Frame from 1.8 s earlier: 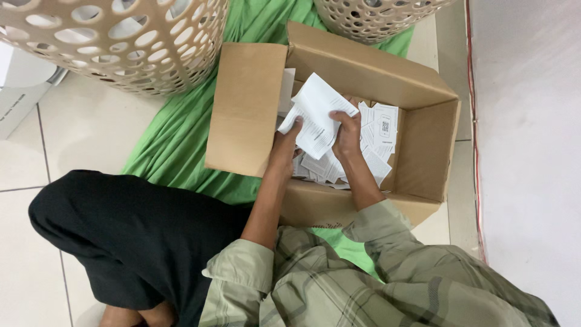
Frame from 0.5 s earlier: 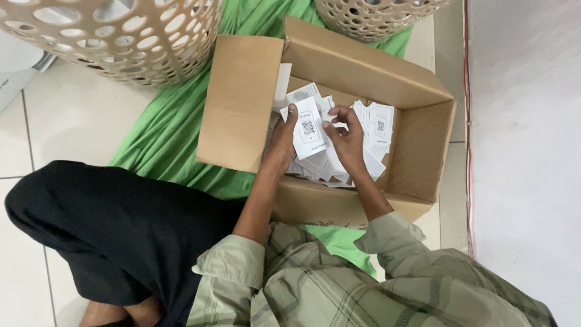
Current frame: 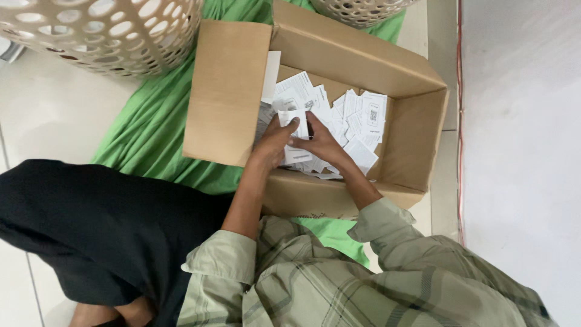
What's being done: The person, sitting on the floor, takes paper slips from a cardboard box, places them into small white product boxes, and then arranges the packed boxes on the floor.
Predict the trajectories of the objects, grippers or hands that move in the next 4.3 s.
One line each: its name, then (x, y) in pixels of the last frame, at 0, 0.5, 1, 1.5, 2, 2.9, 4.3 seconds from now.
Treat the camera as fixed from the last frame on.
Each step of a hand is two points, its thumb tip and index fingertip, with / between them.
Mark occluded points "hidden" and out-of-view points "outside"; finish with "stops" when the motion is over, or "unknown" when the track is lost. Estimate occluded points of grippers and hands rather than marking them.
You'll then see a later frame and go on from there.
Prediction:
white QR code leaflet: (294, 134) (287, 127) (287, 124) (288, 124) (286, 124) (286, 126) hidden
white Jio logo booklet: hidden hidden (348, 128) (323, 130) (323, 130) (328, 114) (297, 141)
white printed text leaflet: hidden (342, 120) (349, 95) (326, 94) (326, 94) hidden hidden
left hand: (298, 118)/(295, 111) (293, 118)/(289, 109) (290, 114)/(285, 107) (292, 113)/(287, 104) (291, 116)/(286, 107) (290, 118)/(285, 110) (266, 104)/(292, 100)
right hand: (287, 140)/(302, 108) (330, 145)/(348, 115) (350, 114)/(352, 104) (356, 110)/(370, 88) (327, 152)/(339, 110) (340, 116)/(341, 111) (279, 132)/(276, 110)

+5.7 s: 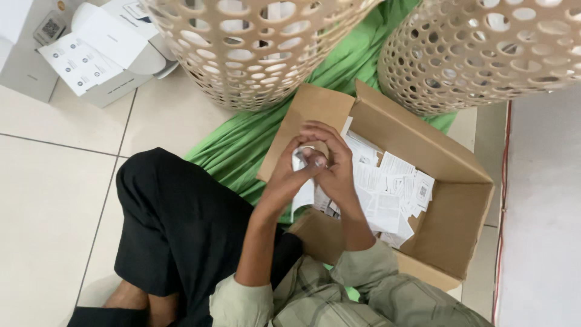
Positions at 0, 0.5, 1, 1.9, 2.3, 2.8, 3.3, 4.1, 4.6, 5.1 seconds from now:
white QR code leaflet: hidden hidden hidden hidden hidden (36, 285) (42, 268) (20, 287) (38, 288) hidden
white Jio logo booklet: (302, 182) (74, 137) outside outside (34, 316) (37, 235) (74, 263) (49, 253) (36, 260) (46, 230)
left hand: (322, 163)/(318, 140) (29, 80)/(55, 82) (17, 47)/(14, 46) outside outside (5, 306)/(22, 280) (22, 284)/(51, 251) (24, 283)/(18, 279) (39, 281)/(70, 258) (17, 295)/outside
right hand: (300, 158)/(295, 137) (44, 97)/(31, 64) (45, 119)/(35, 86) (106, 193)/(96, 188) (23, 266)/(50, 261) (35, 242)/(31, 221) (46, 272)/(49, 251) (35, 252)/(39, 243) (19, 266)/(16, 259) (39, 232)/(43, 216)

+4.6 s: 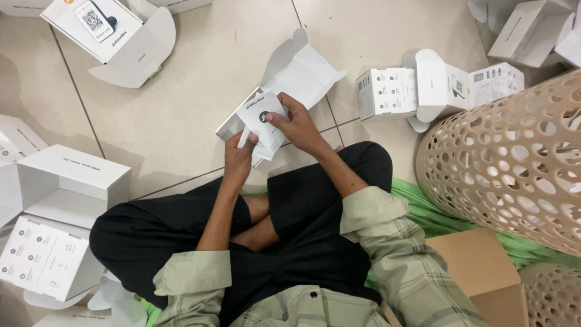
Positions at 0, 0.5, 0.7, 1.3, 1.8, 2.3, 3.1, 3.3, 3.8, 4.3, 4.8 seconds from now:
white Jio logo booklet: (264, 122) (276, 110) (278, 108) (272, 125) stops
open white product box: (252, 109) (262, 136) (265, 141) (266, 117) (272, 117) stops
left hand: (256, 135)/(264, 137) (242, 129)/(226, 106) (242, 125)/(236, 117) (262, 147)/(253, 134) (386, 209)/(380, 173) outside/(483, 292) outside/(452, 323) outside/(450, 323) (477, 318)/(453, 308) (456, 291)/(440, 280) (464, 291)/(453, 284)
right hand: (266, 118)/(266, 112) (280, 109)/(279, 101) (285, 104)/(299, 85) (287, 110)/(287, 91) (379, 197)/(386, 173) (470, 291)/(488, 278) (430, 289)/(458, 275) (473, 316)/(490, 302) outside (398, 310)/(412, 297) (406, 310)/(411, 296)

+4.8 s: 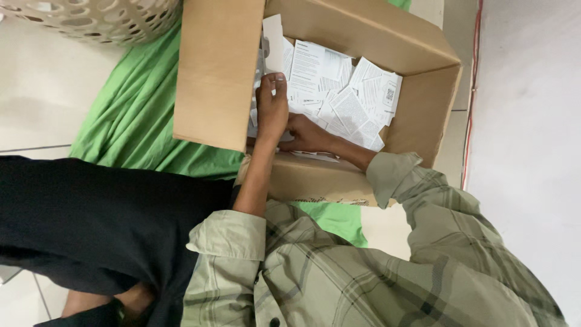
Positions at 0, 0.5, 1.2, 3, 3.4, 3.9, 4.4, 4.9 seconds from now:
large beige perforated basket: (100, 18) (100, 18) (100, 18) (100, 18) (100, 18) (100, 18) (100, 18) outside
left hand: (281, 76)/(279, 77) (239, 115)/(229, 73) outside outside outside outside outside unknown
right hand: (281, 148)/(273, 133) (222, 134)/(218, 95) outside unknown

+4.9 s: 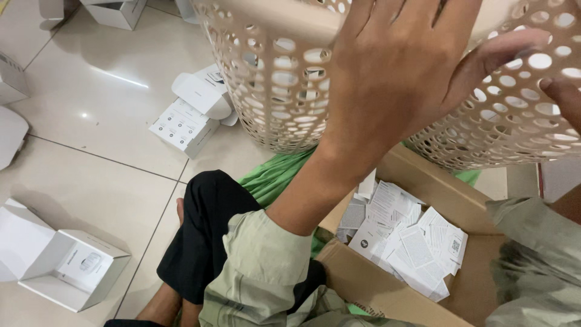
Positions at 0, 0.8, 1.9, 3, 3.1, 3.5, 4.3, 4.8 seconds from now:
open white product box: (76, 271) (76, 271) (76, 271) (76, 271) (76, 271) (76, 271) (36, 304) (40, 296)
folded white cardboard insert: hidden hidden hidden (47, 305) (23, 311) (38, 314) (45, 307) (80, 282)
large beige perforated basket: (290, 73) (324, 84) (323, 68) (221, 154) stops
beige perforated basket: (508, 104) (558, 49) (558, 49) hidden hidden hidden hidden hidden
left hand: (508, 54)/outside (346, 224)/(345, 180) (295, 79)/(284, 31) outside/(55, 301) outside/(51, 315) outside outside/(65, 316) outside/(50, 325)
right hand: (506, 72)/(520, 59) (304, 81)/(274, 55) unknown

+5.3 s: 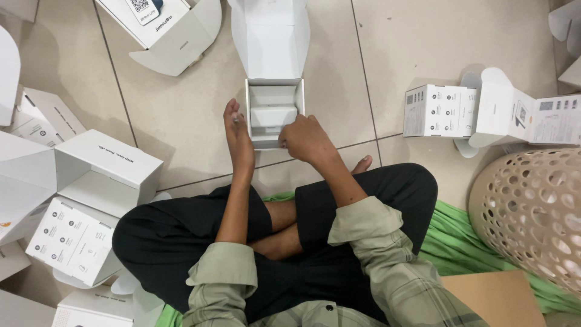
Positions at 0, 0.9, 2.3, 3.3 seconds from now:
open white product box: (275, 112) (271, 98) (276, 103) (281, 102)
folded white cardboard insert: (273, 119) (269, 105) (272, 108) (280, 104)
left hand: (235, 114)/(234, 101) (242, 116)/(242, 103) (248, 116)/(248, 104) (251, 114)/(254, 99)
right hand: (287, 142)/(286, 146) (251, 110)/(264, 83) (273, 116)/(265, 93) (284, 121)/(284, 122)

